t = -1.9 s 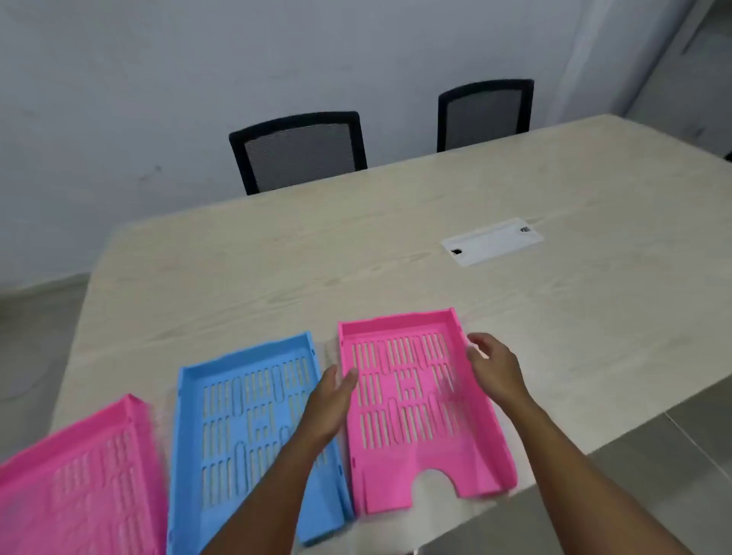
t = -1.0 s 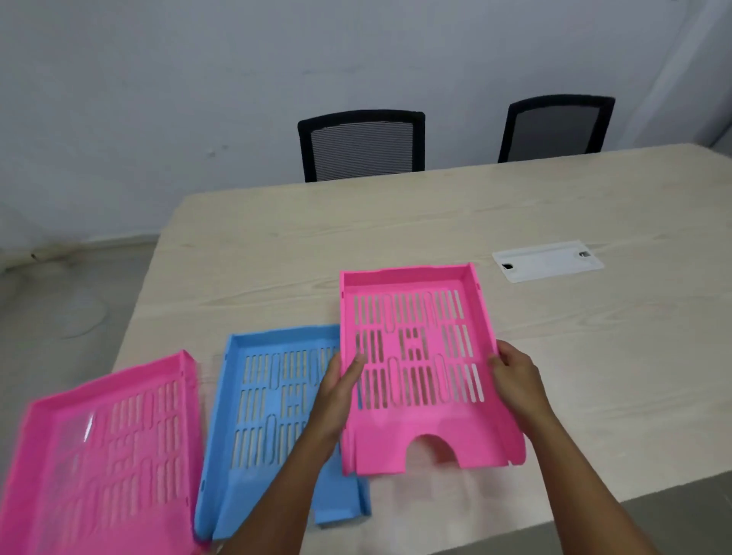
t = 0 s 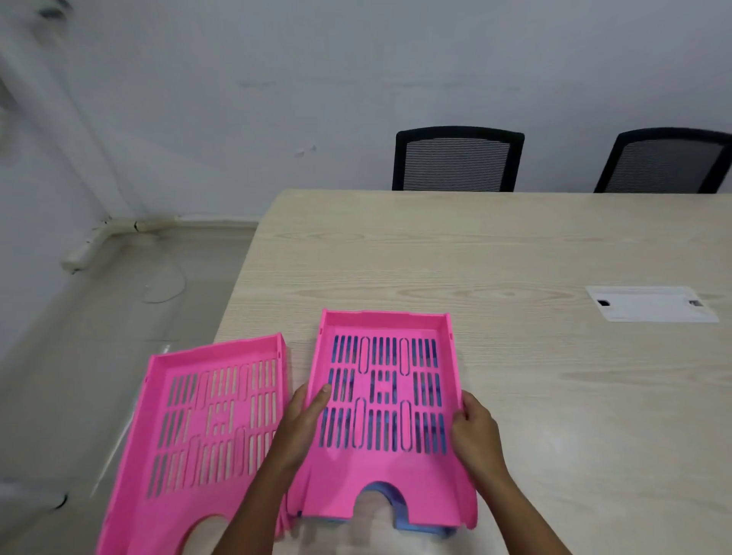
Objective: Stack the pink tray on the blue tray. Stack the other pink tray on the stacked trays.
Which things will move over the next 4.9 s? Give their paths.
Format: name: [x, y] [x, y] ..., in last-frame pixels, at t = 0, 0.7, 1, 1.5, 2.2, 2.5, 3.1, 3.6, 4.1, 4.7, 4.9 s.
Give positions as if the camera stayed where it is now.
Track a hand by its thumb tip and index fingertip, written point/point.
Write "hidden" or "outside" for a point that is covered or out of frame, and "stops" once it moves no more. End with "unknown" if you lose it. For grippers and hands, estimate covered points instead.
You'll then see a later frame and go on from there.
pink plastic letter tray: [384, 412] [420, 411] [430, 411] [424, 400] [422, 400] [426, 400] [426, 400] [426, 400] [426, 400] hidden hidden
pink plastic letter tray: [208, 441] [208, 441] [208, 441] [208, 441] [208, 441] [208, 441] [209, 442] [204, 418] [353, 372] [428, 392] [429, 394]
left hand: [327, 383]/[308, 373] [380, 404]/[355, 384] [396, 410]/[360, 392] [389, 393]/[362, 383] [375, 396]/[350, 373] [310, 395]/[298, 371] [144, 479]/[107, 471] [124, 462]/[112, 461] [288, 391]/[269, 390] [372, 401]/[353, 396] [377, 389]/[351, 371]
right hand: [462, 418]/[439, 405] [504, 410]/[476, 392] [512, 404]/[486, 389] [503, 397]/[483, 383] [507, 396]/[503, 377] [449, 365]/[442, 349] [270, 438]/[279, 419] [281, 404]/[275, 373] [434, 375]/[436, 346] [508, 406]/[502, 378] [513, 405]/[507, 381]

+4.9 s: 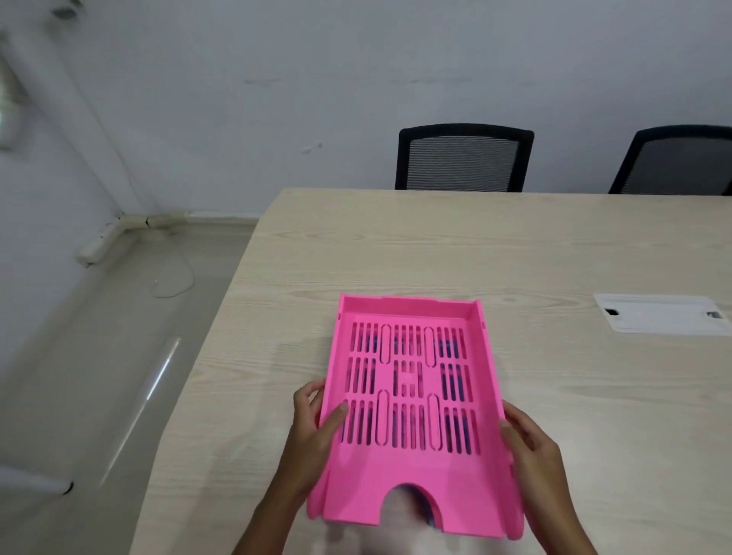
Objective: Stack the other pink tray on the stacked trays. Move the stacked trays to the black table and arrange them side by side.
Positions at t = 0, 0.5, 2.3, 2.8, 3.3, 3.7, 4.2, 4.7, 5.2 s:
pink plastic letter tray: [409, 406] [406, 401] hidden outside outside outside outside outside outside
left hand: [352, 400]/[329, 380] [344, 390]/[350, 388] unknown
right hand: [498, 422]/[493, 396] [488, 392]/[462, 395] unknown

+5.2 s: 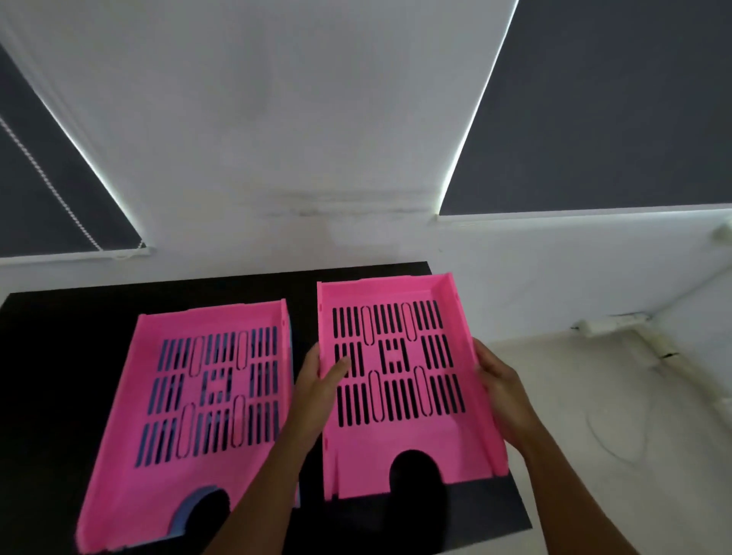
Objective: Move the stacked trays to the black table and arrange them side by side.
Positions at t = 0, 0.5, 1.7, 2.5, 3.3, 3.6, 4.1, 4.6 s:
pink plastic letter tray: [204, 412] [204, 412] [170, 389] outside outside [32, 440] [47, 433] [87, 369]
blue plastic letter tray: [213, 419] [213, 419] [213, 419] [213, 419] [213, 419] [224, 416] [227, 413] [245, 363]
pink plastic letter tray: [398, 380] [401, 401] [400, 396] [400, 396] [400, 396] [395, 399] [381, 392] [384, 359]
left hand: [349, 356]/[340, 338] [358, 383]/[355, 371] [73, 378]/[91, 374] outside [128, 438]/[97, 403] [145, 442]/[124, 398] [146, 437]/[129, 394] [172, 377]/[159, 339]
right hand: [471, 360]/[456, 338] [467, 380]/[448, 369] [240, 375]/[220, 363] [44, 441]/[66, 417] [286, 411]/[338, 399] [288, 420]/[316, 393] [298, 428]/[311, 399] [306, 379]/[316, 341]

